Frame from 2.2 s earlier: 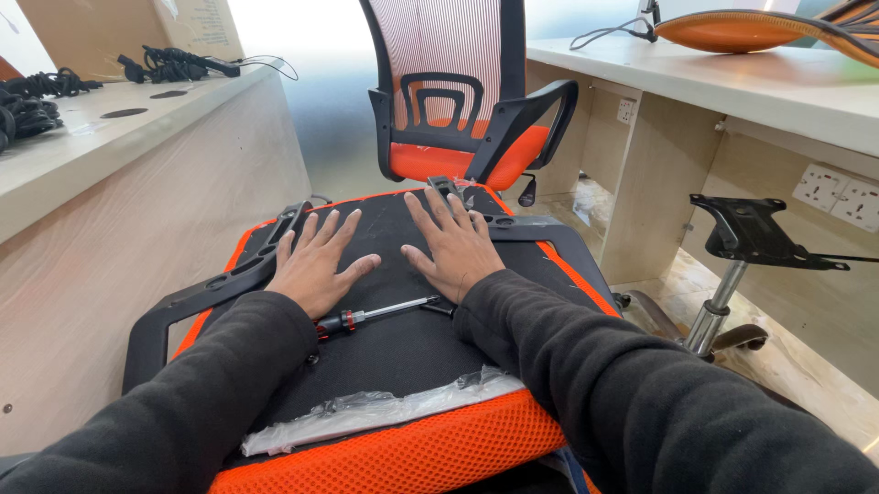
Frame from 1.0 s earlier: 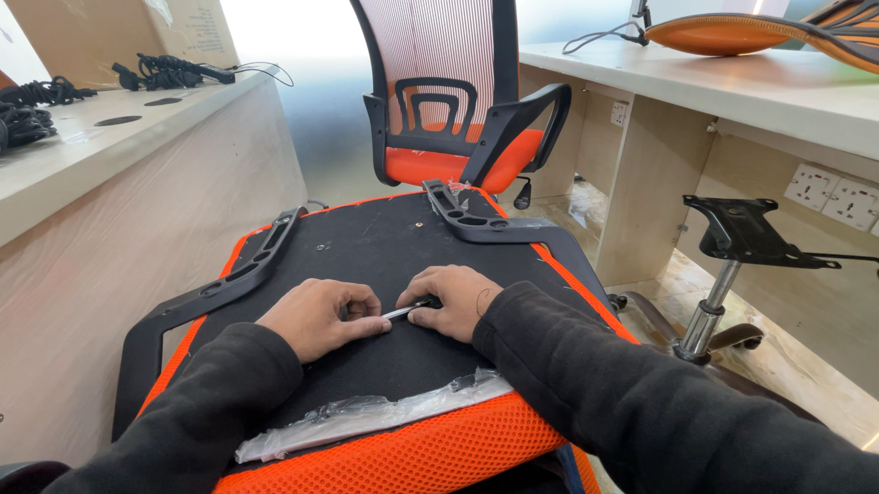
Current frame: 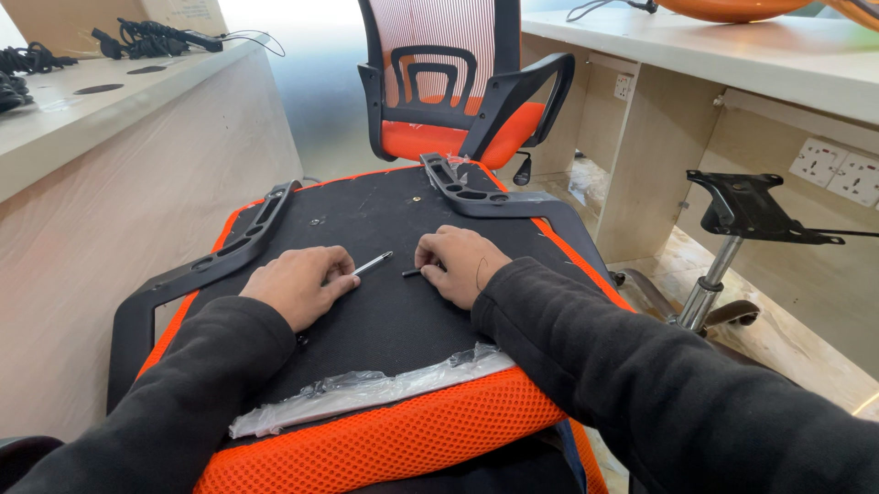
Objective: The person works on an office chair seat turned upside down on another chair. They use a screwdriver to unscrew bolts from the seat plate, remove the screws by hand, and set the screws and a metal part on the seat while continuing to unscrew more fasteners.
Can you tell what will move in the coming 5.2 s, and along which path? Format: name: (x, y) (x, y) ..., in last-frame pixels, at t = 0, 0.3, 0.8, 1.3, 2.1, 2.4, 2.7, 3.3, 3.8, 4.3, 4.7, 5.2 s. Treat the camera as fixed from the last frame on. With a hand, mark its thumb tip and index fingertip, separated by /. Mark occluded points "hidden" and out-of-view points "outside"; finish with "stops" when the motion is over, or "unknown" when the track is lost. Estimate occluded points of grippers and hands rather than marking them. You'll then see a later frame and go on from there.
red and black screwdriver: (343, 277) (310, 255) (423, 200) (510, 190) (478, 191) (459, 203) (450, 203) (439, 203) (434, 205) (442, 210) (453, 209) (457, 208)
left hand: (355, 281)/(347, 275) (341, 219)/(333, 212) (383, 162)/(393, 174) (426, 249)/(404, 221) (427, 256)/(439, 255) (467, 284)/(477, 284) (469, 288)/(469, 287) (471, 297)/(457, 290) (469, 291)/(467, 286) (460, 285)/(468, 270) (466, 293)/(456, 291) (465, 302)/(454, 294)
right hand: (426, 269)/(424, 266) (420, 277)/(414, 264) (402, 230)/(397, 180) (511, 144)/(501, 188) (464, 154)/(456, 170) (458, 149)/(438, 175) (449, 175)/(448, 176) (442, 182)/(426, 194) (440, 201)/(417, 210) (442, 237)/(437, 231) (448, 242)/(452, 232) (451, 241)/(456, 233)

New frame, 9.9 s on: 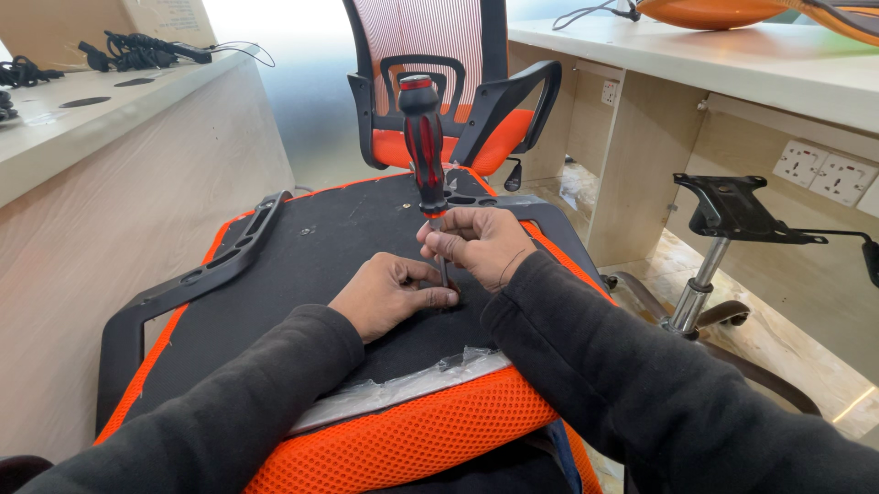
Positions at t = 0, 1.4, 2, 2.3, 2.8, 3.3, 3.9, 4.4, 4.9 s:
red and black screwdriver: (434, 210) (447, 207) (432, 208) (445, 200) (456, 199) (452, 201) (435, 204) stops
right hand: (428, 239)/(424, 232) (437, 243)/(443, 232) (435, 237)/(434, 229) (435, 233)/(438, 232) (442, 234)/(439, 223) (442, 238)/(436, 227) (429, 237)/(434, 241) (430, 241)/(431, 236) (434, 237)/(438, 233)

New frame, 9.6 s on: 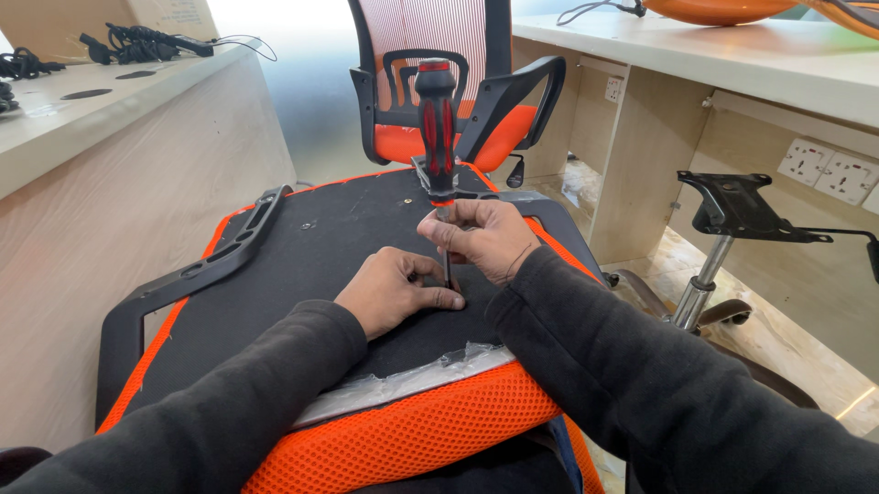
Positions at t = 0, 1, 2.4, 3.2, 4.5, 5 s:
red and black screwdriver: (442, 199) (443, 194) (434, 197) (391, 282) (403, 276) (403, 276)
left hand: (458, 305)/(451, 296) (463, 303)/(459, 294) (462, 308)/(444, 297) (450, 274)/(443, 245) (420, 253)/(405, 266) (419, 255)/(409, 260)
right hand: (430, 228)/(431, 229) (438, 221)/(432, 224) (430, 229)/(432, 225) (455, 276)/(435, 270) (446, 296)/(464, 292) (442, 292)/(424, 296)

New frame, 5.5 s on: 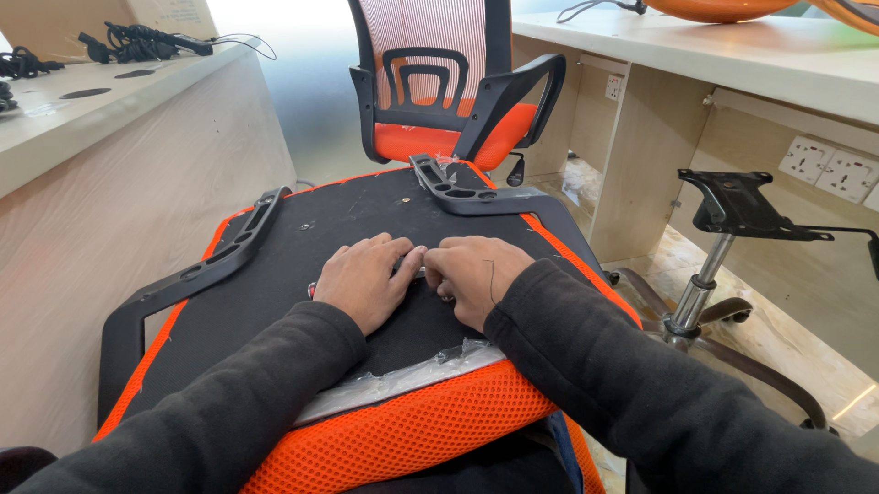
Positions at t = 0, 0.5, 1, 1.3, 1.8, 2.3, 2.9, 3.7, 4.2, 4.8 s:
right hand: (447, 294)/(441, 289) (431, 290)/(435, 270) (436, 296)/(429, 301) (451, 302)/(434, 302) (443, 293)/(454, 285) (428, 299)/(424, 284) (422, 301)/(417, 297) (441, 294)/(457, 287) (421, 290)/(415, 289) (426, 296)/(423, 298)

